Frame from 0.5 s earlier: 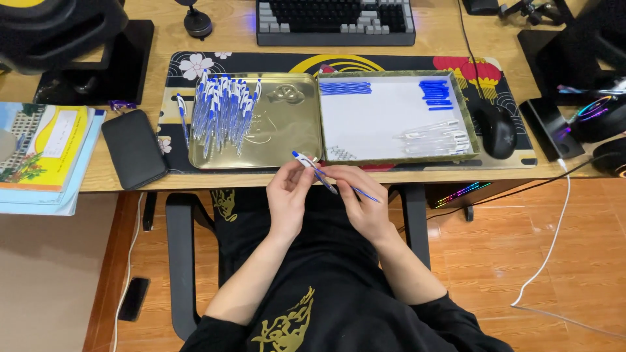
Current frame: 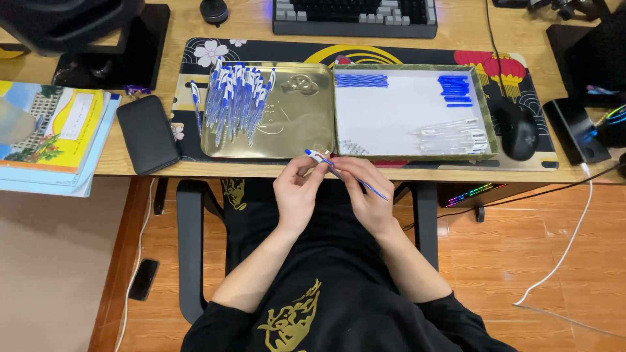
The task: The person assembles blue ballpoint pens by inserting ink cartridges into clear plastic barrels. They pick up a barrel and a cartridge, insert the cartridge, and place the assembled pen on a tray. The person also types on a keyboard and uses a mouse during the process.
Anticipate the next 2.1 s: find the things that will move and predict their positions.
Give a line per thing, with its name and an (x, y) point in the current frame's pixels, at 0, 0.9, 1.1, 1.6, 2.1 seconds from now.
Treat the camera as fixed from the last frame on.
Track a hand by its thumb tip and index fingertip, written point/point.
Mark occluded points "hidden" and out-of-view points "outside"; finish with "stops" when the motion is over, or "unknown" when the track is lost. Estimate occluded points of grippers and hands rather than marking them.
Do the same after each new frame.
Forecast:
clear pen barrel with white clip: (330, 166) (339, 174) (340, 176) (347, 177) (350, 176)
thin blue ink cartridge: (370, 189) (372, 172) (385, 181) (427, 167) (560, 65)
blue plastic pen plunger: (310, 154) (346, 168) (351, 171) (387, 163) (502, 59)
left hand: (322, 165)/(318, 159) (347, 179)/(338, 166) (348, 181)/(341, 170) (350, 185)/(348, 170) (350, 184)/(350, 173)
right hand: (340, 169)/(332, 165) (354, 170)/(347, 162) (349, 173)/(349, 166) (393, 155)/(386, 155) (507, 46)/(507, 51)

